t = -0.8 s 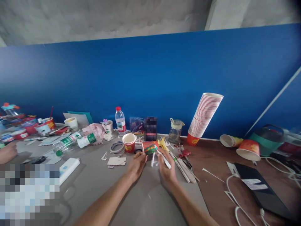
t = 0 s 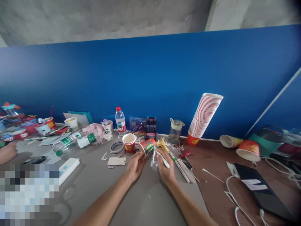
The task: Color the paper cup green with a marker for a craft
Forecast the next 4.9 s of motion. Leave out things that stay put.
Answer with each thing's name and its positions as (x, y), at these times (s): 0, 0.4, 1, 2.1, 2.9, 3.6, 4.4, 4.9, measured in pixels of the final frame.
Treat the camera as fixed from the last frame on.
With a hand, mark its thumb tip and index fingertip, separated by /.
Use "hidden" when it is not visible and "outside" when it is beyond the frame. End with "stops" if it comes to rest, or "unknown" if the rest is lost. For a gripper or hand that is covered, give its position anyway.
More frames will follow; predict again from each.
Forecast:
white marker with green tip: (163, 159) (157, 163) (163, 159) (161, 160) (159, 161) (164, 157) (163, 158) (161, 158)
left hand: (144, 152)/(141, 154) (145, 152)/(144, 153) (147, 154)/(147, 150) stops
right hand: (157, 156)/(154, 152) (152, 159)/(147, 158) (157, 155)/(153, 152) (155, 156)/(151, 153) (154, 157)/(149, 154) (159, 153)/(155, 150) stops

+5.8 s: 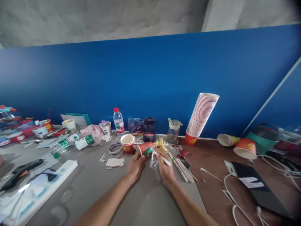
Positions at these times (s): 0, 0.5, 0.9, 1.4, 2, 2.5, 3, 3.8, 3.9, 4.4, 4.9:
white marker with green tip: (163, 158) (161, 160) (160, 160) (152, 164) (159, 161) (151, 165) (155, 163) (158, 162) (164, 159) (164, 158) (172, 154)
right hand: (157, 154)/(152, 153) (155, 155)/(151, 153) (154, 156)/(150, 154) (149, 159)/(145, 158) (153, 157)/(149, 155) (148, 160)/(144, 158) (151, 158)/(147, 155) (153, 157)/(148, 156) (157, 155)/(153, 153) (159, 154)/(155, 151) (170, 148)/(167, 144)

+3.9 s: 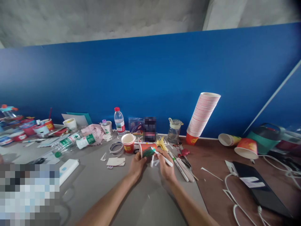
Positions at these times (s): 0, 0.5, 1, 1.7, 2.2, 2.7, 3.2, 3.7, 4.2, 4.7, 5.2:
red paper cup with green coloring: (148, 150) (147, 150) (147, 149) (150, 148) (144, 147) stops
white marker with green tip: (164, 159) (164, 158) (173, 154) (166, 154) (158, 161) (154, 164) (153, 163) (156, 161) (151, 166) (156, 160) (151, 165)
left hand: (148, 157)/(148, 152) (148, 158)/(147, 153) (146, 156)/(146, 151) (151, 158)/(153, 153) (142, 151)/(143, 149) (140, 151)/(142, 150) stops
right hand: (158, 154)/(153, 152) (160, 153)/(155, 151) (170, 148)/(167, 143) (160, 152)/(160, 145) (155, 158)/(153, 150) (149, 161)/(146, 156) (149, 160)/(146, 155) (151, 159)/(148, 153) (148, 162)/(144, 157) (151, 159)/(149, 153) (148, 161)/(144, 157)

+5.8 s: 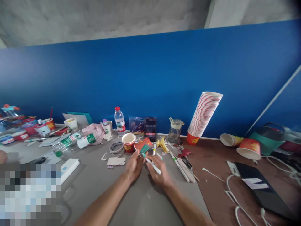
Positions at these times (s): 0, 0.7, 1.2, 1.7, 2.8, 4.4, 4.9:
right hand: (148, 162)/(145, 158) (147, 163)/(143, 158) (147, 163)/(142, 159) (146, 165)/(142, 160) (153, 158)/(150, 152) (149, 160)/(146, 157) (149, 160)/(145, 156)

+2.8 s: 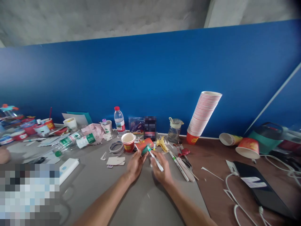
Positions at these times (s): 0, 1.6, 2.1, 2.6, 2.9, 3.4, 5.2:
white marker with green tip: (156, 160) (154, 163) (154, 161) (157, 159) (155, 161) (164, 155) (157, 161)
right hand: (153, 158)/(150, 152) (149, 160)/(145, 157) (149, 159)/(145, 156) (152, 156)/(149, 153) (152, 157)/(148, 154) (158, 153)/(155, 150) (152, 158)/(148, 155)

